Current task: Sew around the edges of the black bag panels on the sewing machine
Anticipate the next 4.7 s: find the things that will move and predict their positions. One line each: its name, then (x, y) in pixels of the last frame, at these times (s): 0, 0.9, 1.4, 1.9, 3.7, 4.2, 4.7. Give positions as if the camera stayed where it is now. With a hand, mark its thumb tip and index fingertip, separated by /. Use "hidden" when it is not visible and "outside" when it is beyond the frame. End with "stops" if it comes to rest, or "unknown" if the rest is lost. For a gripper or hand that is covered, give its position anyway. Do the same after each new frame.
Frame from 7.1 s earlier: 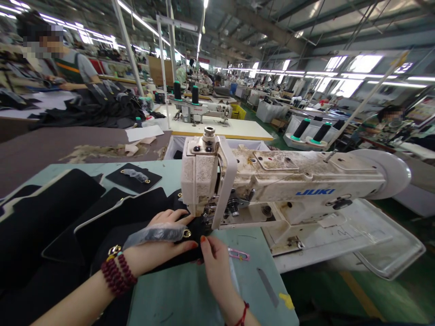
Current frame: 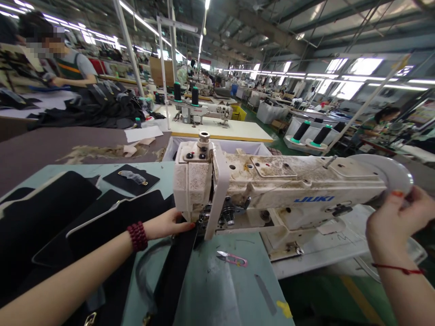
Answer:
black bag panel with wrapped handle: (169, 276) (186, 284) (187, 276) (184, 275) (167, 223) (162, 232) (162, 232)
black bag panel with wrapped handle: (112, 224) (112, 224) (112, 224) (112, 224) (112, 224) (112, 224) (107, 231)
left hand: (195, 226)/(200, 216) (196, 221)/(196, 225) (177, 243)/(176, 222) (189, 225)/(199, 234) (181, 208)/(175, 185) (140, 212)/(146, 200) (105, 217)/(103, 224)
right hand: (392, 201)/(410, 193) (197, 237)/(198, 252) (197, 244)/(196, 262) (372, 147)/(386, 154) unknown

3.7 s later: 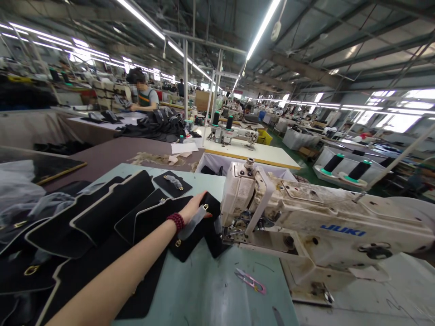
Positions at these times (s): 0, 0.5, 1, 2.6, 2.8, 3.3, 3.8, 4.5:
black bag panel with wrapped handle: (196, 226) (205, 209) stops
black bag panel with wrapped handle: (155, 216) (155, 216) (159, 220) (188, 257) (196, 234) (208, 227) (208, 228) (208, 224)
left hand: (211, 215)/(207, 194) (181, 211)/(185, 202) (157, 209)/(154, 214) unknown

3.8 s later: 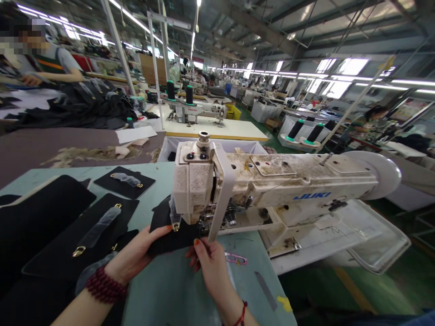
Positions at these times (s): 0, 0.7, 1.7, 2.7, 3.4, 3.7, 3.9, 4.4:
black bag panel with wrapped handle: (175, 226) (175, 222) (175, 218) (166, 235) (168, 235) (167, 238) (165, 250) (166, 249)
left hand: (174, 225)/(178, 222) (178, 225)/(181, 225) (178, 223)/(179, 223) (173, 239)/(178, 237) (175, 242)/(180, 238) (176, 248)/(182, 244) (182, 257)/(186, 251) (184, 256)/(188, 250)
right hand: (196, 237)/(190, 253) (196, 229)/(190, 244) (360, 150)/(367, 157) (393, 162)/(383, 173) (399, 172)/(380, 181) (382, 161)/(378, 164) (371, 152)/(372, 158) unknown

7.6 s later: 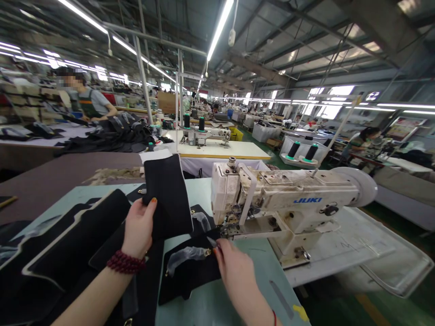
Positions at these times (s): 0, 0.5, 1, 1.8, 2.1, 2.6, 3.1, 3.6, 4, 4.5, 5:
black bag panel with wrapped handle: (201, 221) (202, 192) (202, 168) hidden hidden hidden hidden hidden hidden hidden hidden
black bag panel with wrapped handle: (190, 265) (190, 265) (190, 265) (188, 265) (187, 265) (187, 259) (186, 256) (186, 252) stops
pink thread snips: (213, 244) (244, 261) (273, 277) (266, 274) stops

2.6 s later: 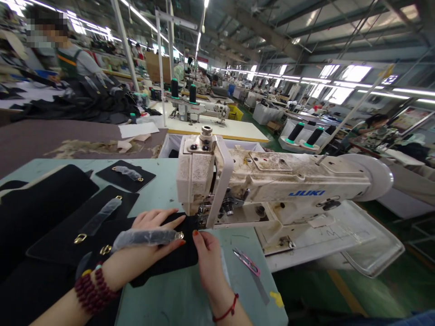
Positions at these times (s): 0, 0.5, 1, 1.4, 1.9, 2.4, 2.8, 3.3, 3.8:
black bag panel with wrapped handle: (160, 246) (158, 244) (158, 239) (158, 238) (157, 240) (158, 237) (162, 233) (161, 237) (158, 236)
left hand: (180, 238)/(183, 220) (181, 238)/(183, 217) (181, 233)/(181, 220) (180, 231)/(181, 219) (180, 233)/(182, 220) (181, 226)/(182, 216) (180, 227)/(173, 235) (188, 238)/(189, 243) (188, 233)/(181, 252)
right hand: (195, 233)/(193, 246) (196, 230)/(192, 244) (195, 243)/(190, 258) (195, 243)/(189, 259) (194, 245)/(189, 263) (195, 236)/(192, 254) (195, 229)/(193, 245) (194, 230)/(197, 248) (195, 235)/(195, 246)

